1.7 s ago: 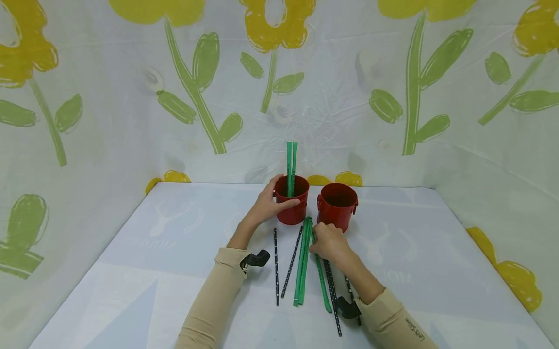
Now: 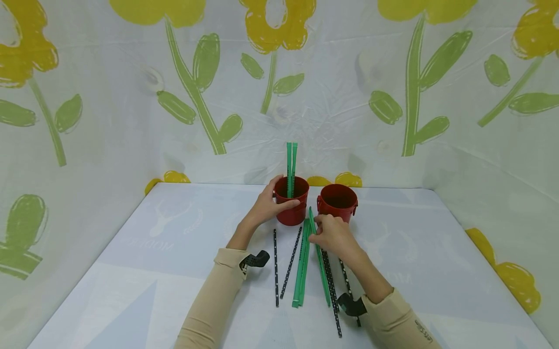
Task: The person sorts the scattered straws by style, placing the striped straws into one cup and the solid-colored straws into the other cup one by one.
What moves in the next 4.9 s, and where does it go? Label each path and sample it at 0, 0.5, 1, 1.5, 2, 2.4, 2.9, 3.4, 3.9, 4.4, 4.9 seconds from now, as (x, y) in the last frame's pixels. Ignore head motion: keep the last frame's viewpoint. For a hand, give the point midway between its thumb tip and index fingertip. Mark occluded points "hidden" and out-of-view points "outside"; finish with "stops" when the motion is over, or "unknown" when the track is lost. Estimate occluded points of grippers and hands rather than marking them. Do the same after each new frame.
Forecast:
green wrapped straw: (319, 256) (318, 246) (316, 237) (316, 228) (318, 216) (321, 205) (321, 198) (324, 169) (315, 151) (306, 171) (300, 176)
right hand: (310, 233) (311, 227) (313, 220) (313, 214) (317, 205) (320, 199) (321, 190) (324, 158) (315, 141) (305, 160) (299, 167)

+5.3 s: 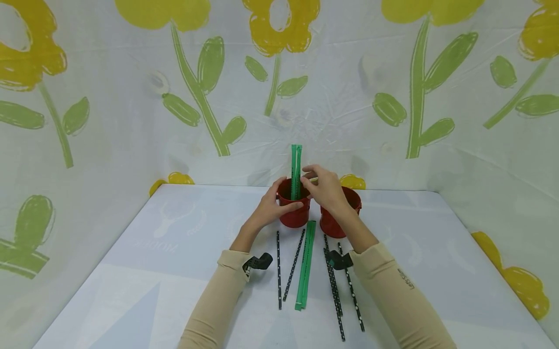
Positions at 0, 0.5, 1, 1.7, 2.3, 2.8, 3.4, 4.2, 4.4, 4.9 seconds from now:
right hand: (300, 174) (303, 178) (302, 194) (307, 206) (303, 221) (303, 232) (303, 249) (306, 252) stops

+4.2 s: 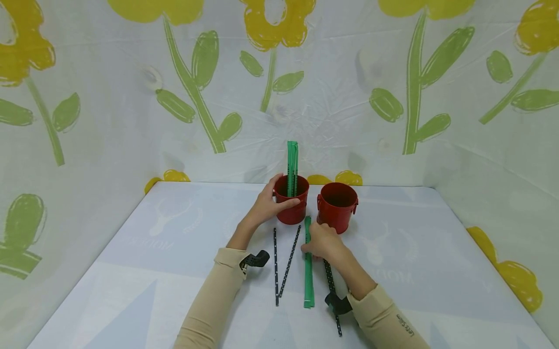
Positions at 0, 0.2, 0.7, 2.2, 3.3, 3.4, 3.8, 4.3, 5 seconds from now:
green wrapped straw: (310, 262) (311, 262) (312, 260) (315, 253) (312, 228) (312, 226) (313, 217) (314, 203) (320, 169)
right hand: (303, 249) (304, 247) (305, 245) (308, 232) (310, 213) (310, 212) (312, 204) (313, 197) (317, 169)

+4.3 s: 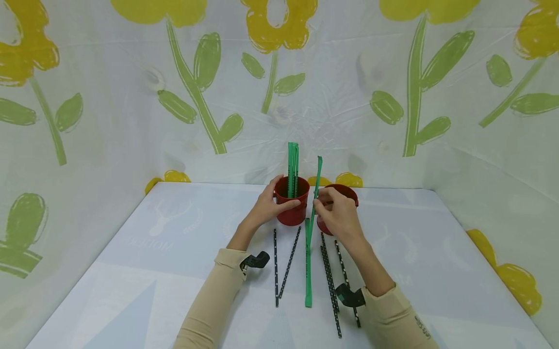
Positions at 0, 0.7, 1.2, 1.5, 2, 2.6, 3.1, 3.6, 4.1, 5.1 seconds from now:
green wrapped straw: (314, 205) (321, 170) (317, 147) (312, 155) (308, 168) (304, 170) (301, 179) stops
right hand: (313, 198) (318, 170) (315, 148) (310, 153) (307, 163) (303, 164) (303, 165) (305, 172) (305, 186) (311, 207)

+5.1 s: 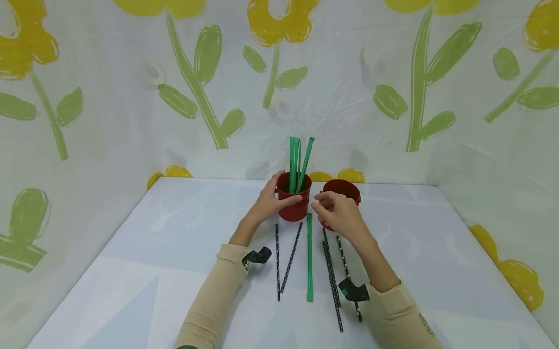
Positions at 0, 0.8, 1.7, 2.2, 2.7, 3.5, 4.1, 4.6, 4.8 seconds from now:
green wrapped straw: (310, 258) (310, 258) (310, 258) (310, 257) (311, 257) (312, 257) (312, 253) (314, 246) (313, 243)
right hand: (313, 203) (305, 221) (302, 238) (304, 244) (305, 246) (305, 245) (306, 238) (309, 226) (309, 224)

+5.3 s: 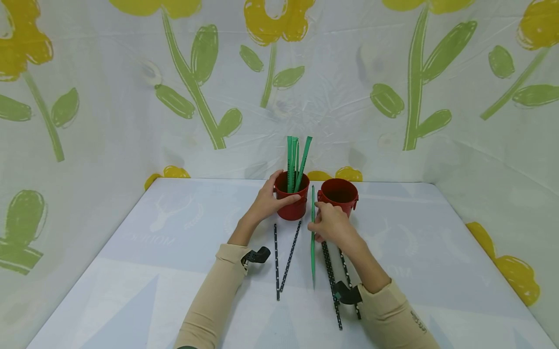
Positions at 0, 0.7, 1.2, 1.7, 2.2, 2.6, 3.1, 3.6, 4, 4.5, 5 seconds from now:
green wrapped straw: (313, 237) (313, 225) (312, 211) (315, 190) (314, 153) (310, 140) (307, 142) (302, 154) (294, 173) stops
right hand: (309, 216) (311, 206) (310, 199) (314, 186) (313, 155) (308, 142) (305, 142) (300, 152) (299, 161) (299, 172) (298, 179)

